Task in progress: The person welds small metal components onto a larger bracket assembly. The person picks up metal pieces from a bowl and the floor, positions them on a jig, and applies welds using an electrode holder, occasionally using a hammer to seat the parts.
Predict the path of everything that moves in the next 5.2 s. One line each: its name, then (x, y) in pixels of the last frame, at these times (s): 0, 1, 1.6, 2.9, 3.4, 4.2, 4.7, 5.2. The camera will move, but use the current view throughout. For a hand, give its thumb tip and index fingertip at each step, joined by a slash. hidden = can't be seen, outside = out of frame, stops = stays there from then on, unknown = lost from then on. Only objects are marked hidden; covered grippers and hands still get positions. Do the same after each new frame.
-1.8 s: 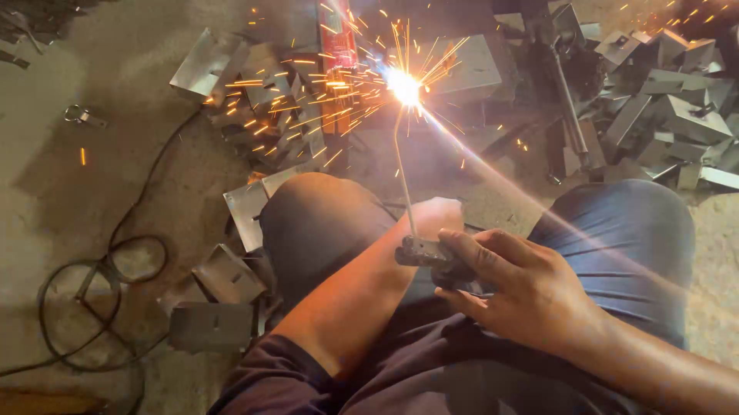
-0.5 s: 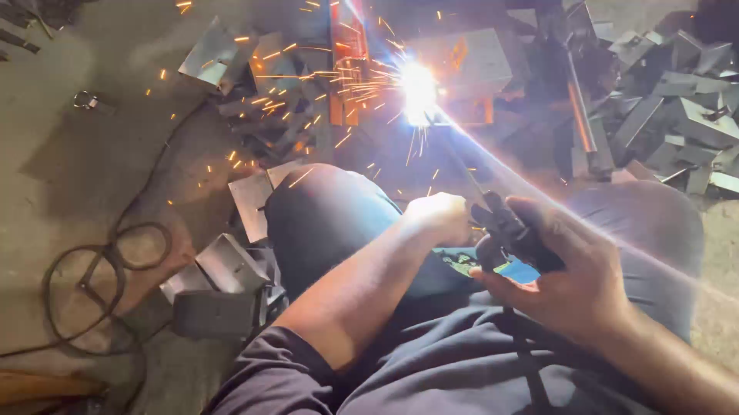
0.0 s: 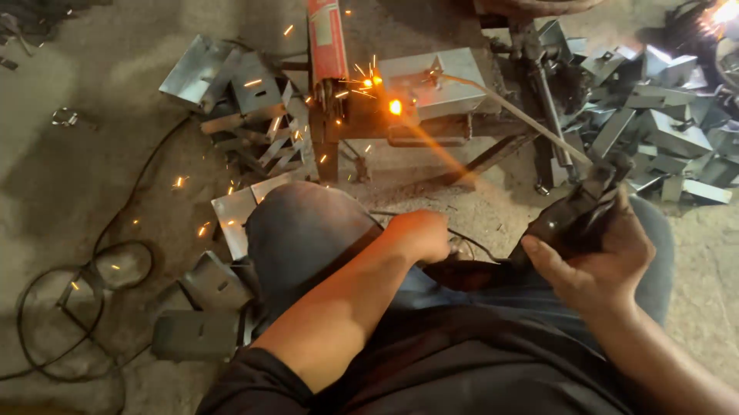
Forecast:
black electrode holder with welding rod: (577, 210) (548, 212) (547, 209) (639, 181) (639, 189) (630, 189) stops
galvanized box bracket with welded tabs: (431, 84) hidden hidden (436, 92) (480, 53) (450, 49) (413, 55) (430, 78)
left hand: (440, 248)/(435, 242) (444, 249)/(430, 238) (441, 250)/(425, 245) (481, 135)/(488, 81) (467, 79)/(484, 7) (398, 11)/(395, 66) (382, 91)/(334, 10) (383, 124)/(369, 23)
right hand: (532, 237)/(575, 202) (506, 233)/(536, 218) (500, 225)/(518, 229) (672, 174)/(652, 155) (670, 181)/(646, 162) (663, 178)/(635, 162) (666, 184)/(636, 171) (661, 188)/(631, 170)

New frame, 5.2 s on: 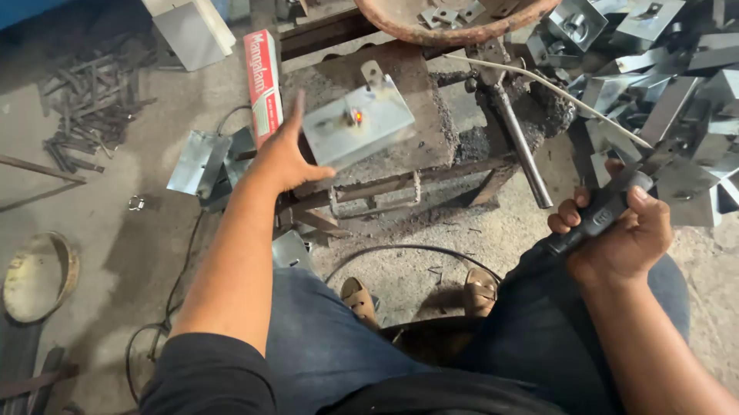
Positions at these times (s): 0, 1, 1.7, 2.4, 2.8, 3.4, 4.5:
black electrode holder with welding rod: (610, 205) (586, 227) (567, 256) (530, 262) (516, 260) (520, 241) (536, 238)
left hand: (332, 174)/(292, 90) (379, 246)/(376, 234) (322, 167)/(325, 168) unknown
right hand: (640, 196)/(609, 173) (549, 241)/(580, 203) (556, 259)/(558, 245) (495, 277)/(519, 256) (477, 271)/(514, 222) (481, 278)/(517, 224) (508, 253)/(534, 204)

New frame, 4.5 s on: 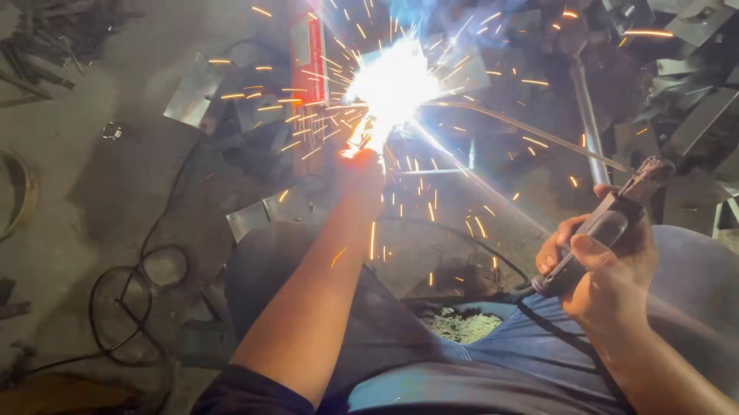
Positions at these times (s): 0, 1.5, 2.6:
black electrode holder with welding rod: (603, 228) (432, 324) (403, 292)
left hand: (379, 130)/(380, 138) (493, 245)/(492, 231) (470, 257)/(471, 243)
right hand: (575, 240)/(599, 194) (422, 345)/(427, 288) (400, 311)/(396, 263)

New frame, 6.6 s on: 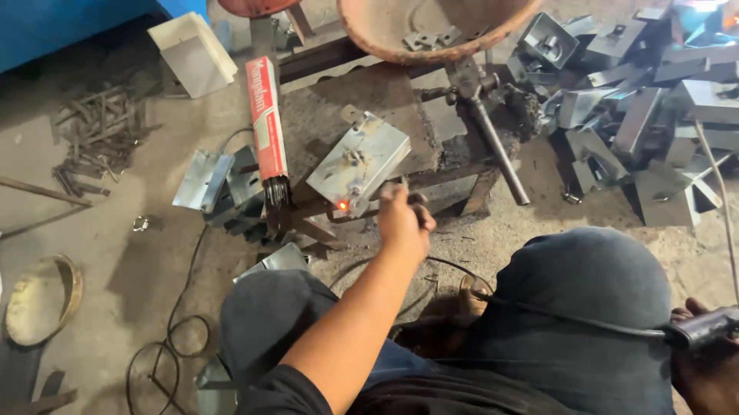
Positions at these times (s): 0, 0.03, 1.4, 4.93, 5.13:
black electrode holder with welding rod: (710, 329) (710, 328) (663, 359) hidden hidden
galvanized box bracket with welded tabs: (359, 164) (359, 164) outside hidden hidden
left hand: (403, 185)/(406, 191) (397, 184)/(401, 187) outside (443, 200)/(425, 186) (446, 177)/(429, 164)
right hand: (700, 308)/(690, 311) (698, 309)/(687, 308) (715, 351)/(663, 347) (595, 233)/(598, 223) (586, 221)/(618, 219)

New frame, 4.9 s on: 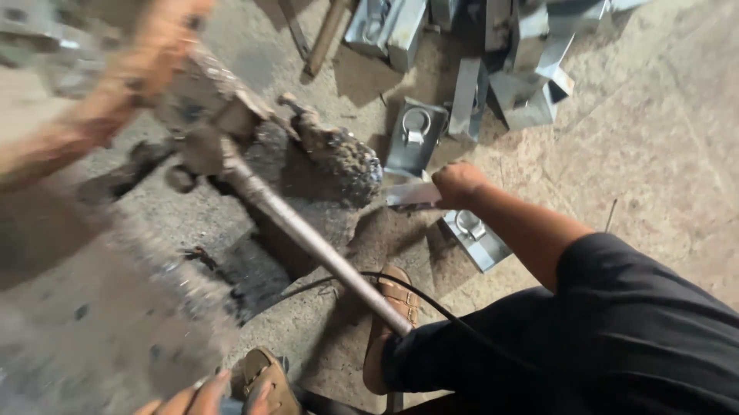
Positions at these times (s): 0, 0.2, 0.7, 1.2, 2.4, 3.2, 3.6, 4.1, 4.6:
galvanized box bracket with center latch: (413, 195) (416, 217) (199, 369) outside outside stops
left hand: (261, 391)/(222, 380) (242, 382)/(198, 386) outside outside outside outside outside outside outside
right hand: (445, 204)/(443, 189) (436, 219)/(463, 201) (275, 300)/(295, 226) (164, 388)/(124, 391) (130, 183)/(125, 147) (174, 85)/(169, 61) (143, 6)/outside (201, 50)/(200, 17) (167, 36)/outside

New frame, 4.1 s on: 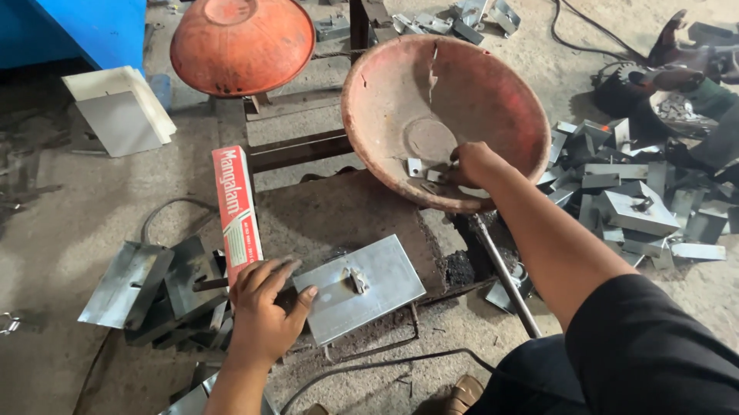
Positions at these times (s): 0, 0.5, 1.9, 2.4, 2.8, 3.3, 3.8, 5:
small metal tab with hole: hidden hidden (320, 345) (298, 300) (296, 299) (297, 301) stops
left hand: (314, 291)/(297, 264) (312, 288)/(293, 262) (316, 350)/(326, 348) (302, 316)/(300, 315) (292, 313)/(298, 322) (294, 312)/(298, 324) stops

